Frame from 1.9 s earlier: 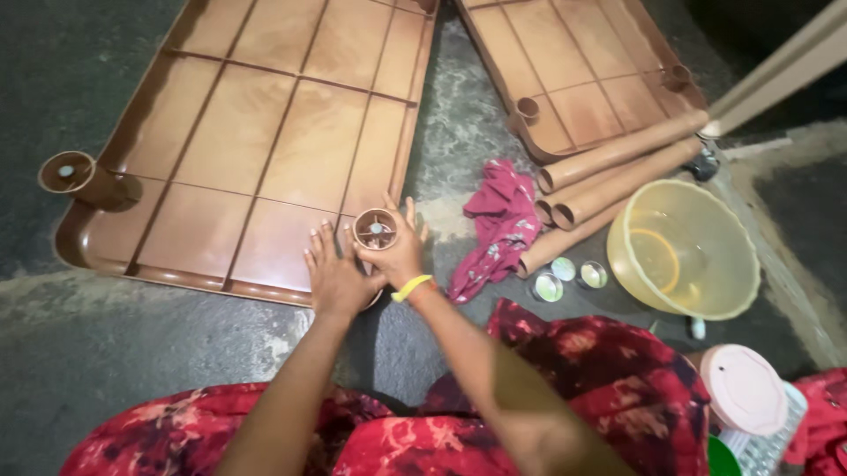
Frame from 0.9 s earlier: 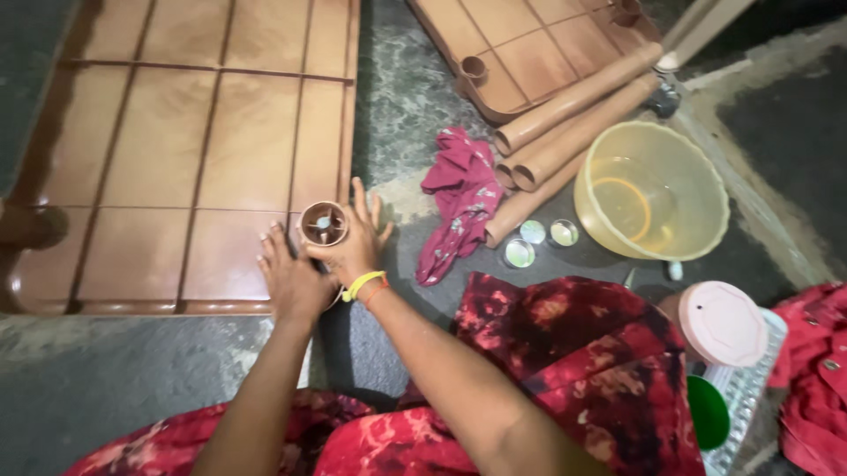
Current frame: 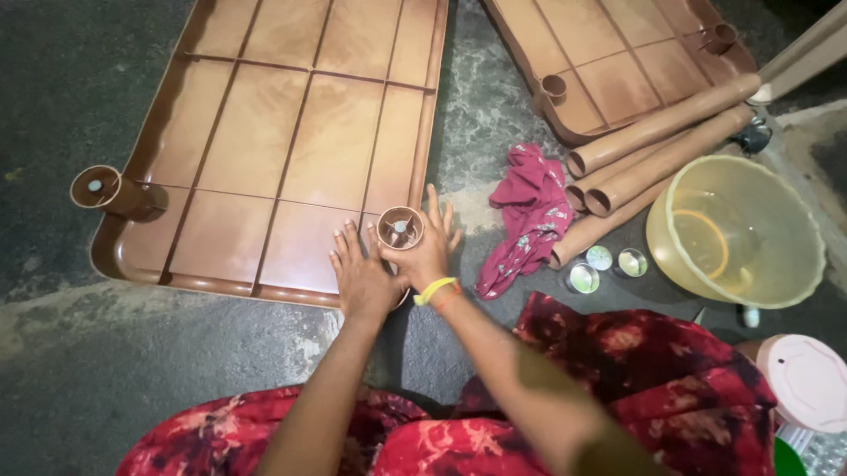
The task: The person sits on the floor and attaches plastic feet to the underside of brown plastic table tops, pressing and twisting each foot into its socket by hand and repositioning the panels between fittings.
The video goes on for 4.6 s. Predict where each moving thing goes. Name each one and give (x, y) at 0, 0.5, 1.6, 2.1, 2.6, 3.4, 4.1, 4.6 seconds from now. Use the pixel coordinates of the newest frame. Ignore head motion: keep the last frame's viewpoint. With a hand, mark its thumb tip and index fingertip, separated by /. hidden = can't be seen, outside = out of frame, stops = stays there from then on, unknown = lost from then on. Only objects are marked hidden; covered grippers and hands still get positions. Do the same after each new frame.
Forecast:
brown plastic table top with feet: (275, 66) (287, 62) (277, 59) (271, 59) (274, 59) (279, 64) (288, 60) (253, 57)
brown cylindrical plastic foot: (400, 229) (402, 229) (389, 217) (389, 217) (392, 222) (397, 238) (408, 228) (348, 248)
left hand: (412, 271)/(366, 223) (414, 273)/(368, 219) (417, 266)/(368, 215) (417, 268)/(367, 214) (420, 270)/(369, 216) (416, 272)/(367, 221) (420, 240)/(360, 210) (389, 246)/(365, 217)
right hand: (380, 251)/(399, 216) (390, 259)/(392, 195) (404, 251)/(390, 198) (387, 244)/(398, 198) (394, 246)/(400, 203) (381, 245)/(404, 204) (408, 253)/(404, 204) (408, 257)/(400, 201)

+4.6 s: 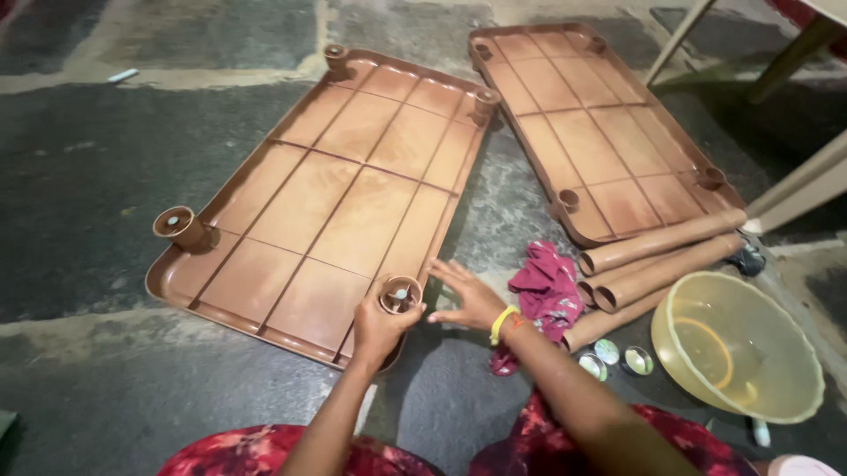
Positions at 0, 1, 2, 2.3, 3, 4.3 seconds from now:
brown plastic table top with feet: (336, 156) (339, 177) (355, 216) (361, 216) (320, 215) (319, 216)
brown cylindrical plastic foot: (400, 296) (103, 295) (161, 330) (161, 330) (161, 330) hidden
brown cylindrical plastic foot: (487, 100) (487, 100) (487, 100) (487, 100) (487, 100) (474, 297)
left hand: (420, 306)/(401, 281) (216, 279)/(183, 263) (431, 328)/(419, 287) (485, 311)/(486, 300) (414, 317)/(420, 315) (453, 330)/(449, 277)
right hand: (432, 321)/(428, 272) (362, 279)/(387, 256) (564, 278)/(571, 269) (526, 319)/(534, 313) (532, 309)/(538, 305) (456, 310)/(499, 263)

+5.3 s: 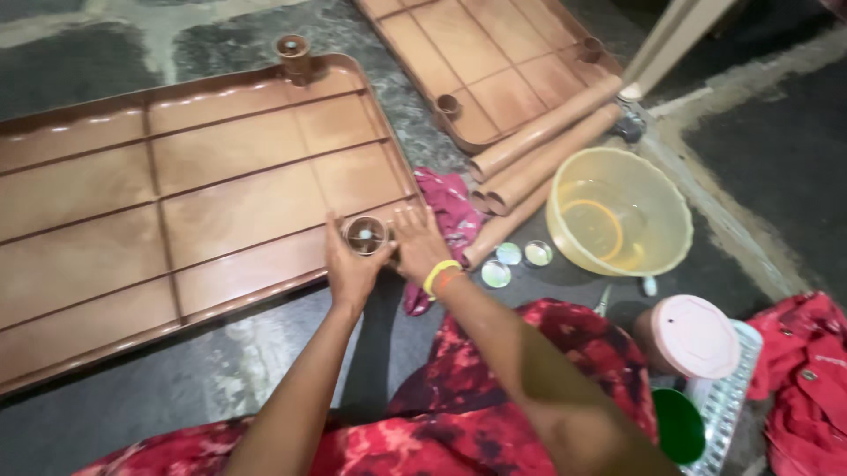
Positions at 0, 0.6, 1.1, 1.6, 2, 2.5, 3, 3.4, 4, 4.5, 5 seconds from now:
brown cylindrical plastic foot: (365, 235) (393, 224) (385, 228) (378, 228) (373, 229) (366, 238) (362, 238) (363, 240) (365, 237) (367, 240) (372, 267)
left hand: (396, 243)/(334, 212) (380, 251)/(368, 220) (385, 237)/(365, 220) (393, 231)/(368, 217) (386, 250)/(380, 216) (386, 260)/(372, 219) (393, 239)/(353, 218) (387, 261)/(358, 214) (368, 275)/(325, 218) (366, 276)/(321, 220) (429, 257)/(369, 229)
right hand: (390, 263)/(393, 221) (383, 266)/(389, 221) (383, 266)/(387, 222) (396, 257)/(391, 222) (398, 261)/(392, 222) (400, 263)/(396, 223) (404, 260)/(390, 225) (400, 260)/(391, 225) (361, 198)/(344, 204) (381, 196)/(368, 199) (398, 250)/(403, 241)

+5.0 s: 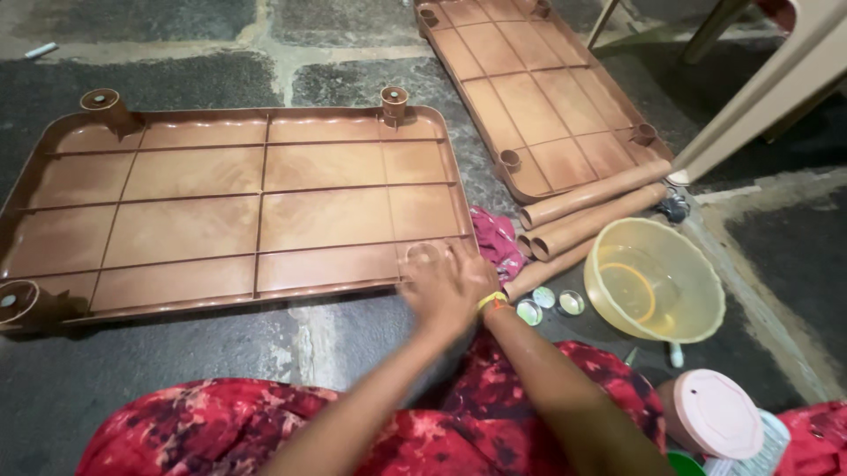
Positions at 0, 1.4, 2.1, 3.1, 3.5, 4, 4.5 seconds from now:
left hand: (476, 270)/(431, 237) (374, 400)/(382, 346) (369, 372)/(385, 331) (489, 359)/(485, 293) (396, 322)/(379, 265) (401, 337)/(384, 267) (403, 341)/(385, 269)
right hand: (447, 263)/(452, 258) (355, 278)/(363, 271) (363, 281)/(371, 278) (390, 259)/(401, 241) (411, 283)/(405, 249) (405, 267)/(421, 248) (432, 283)/(402, 256)

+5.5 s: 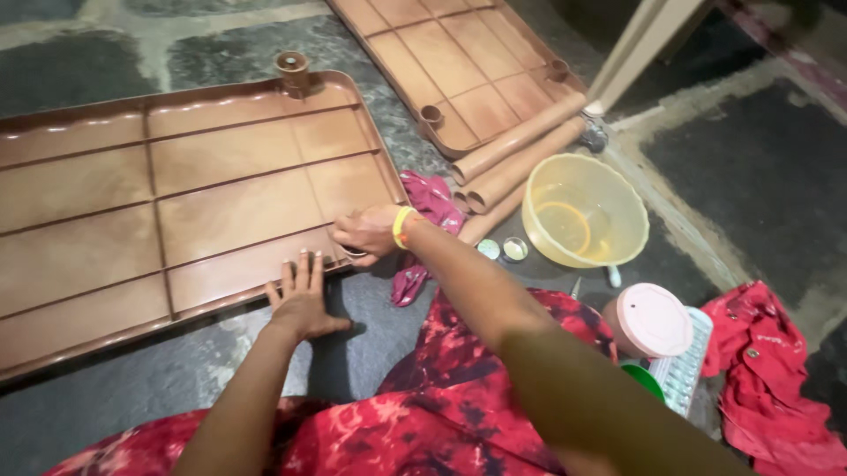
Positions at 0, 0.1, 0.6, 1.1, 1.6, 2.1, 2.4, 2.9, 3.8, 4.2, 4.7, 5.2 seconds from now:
brown cylindrical plastic foot: (353, 242) (355, 234) (364, 236) (400, 225) (416, 214) (401, 215) (391, 214) (382, 218) (367, 234) (351, 219) (333, 230) (335, 237)
left hand: (350, 327)/(317, 251) (351, 326)/(318, 250) (352, 320)/(317, 250) (398, 233)/(345, 216) (391, 231)/(368, 213) (397, 228)/(354, 212) (389, 237)/(371, 216) (390, 233)/(359, 218) (381, 263)/(363, 230) (342, 283)/(318, 233) stops
right hand: (355, 263)/(341, 233) (353, 262)/(345, 233) (337, 253)/(342, 224) (397, 243)/(387, 205) (392, 236)/(379, 214) (389, 239)/(380, 215) (393, 245)/(381, 216) (389, 248)/(380, 216) (364, 191)/(366, 157) (343, 246)/(342, 212) (344, 236)/(362, 205) (358, 259)/(354, 224)

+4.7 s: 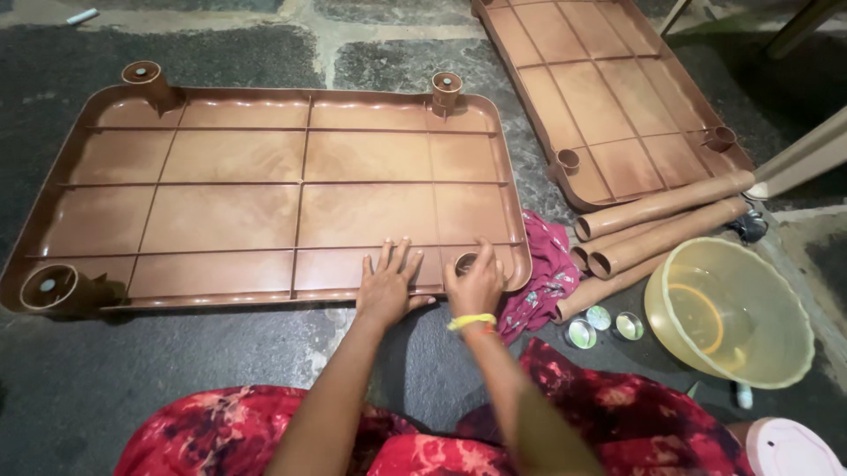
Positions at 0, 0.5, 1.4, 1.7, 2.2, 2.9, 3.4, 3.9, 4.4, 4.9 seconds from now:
brown cylindrical plastic foot: (468, 267) (467, 271) (474, 269) (473, 267) (481, 266) (483, 285) (481, 278) stops
left hand: (433, 304)/(419, 251) (432, 303)/(420, 251) (435, 304)/(422, 250) (434, 303)/(422, 249) (423, 312)/(411, 257) (395, 337)/(357, 277) (503, 285)/(470, 260) (485, 301)/(483, 255) (491, 289)/(475, 261) (492, 289)/(471, 255)
right hand: (451, 262)/(477, 237) (460, 289)/(464, 253) (454, 283)/(463, 230) (453, 273)/(475, 234) (458, 272)/(478, 250) (461, 298)/(496, 270) (493, 302)/(498, 269) (488, 306)/(496, 269) stops

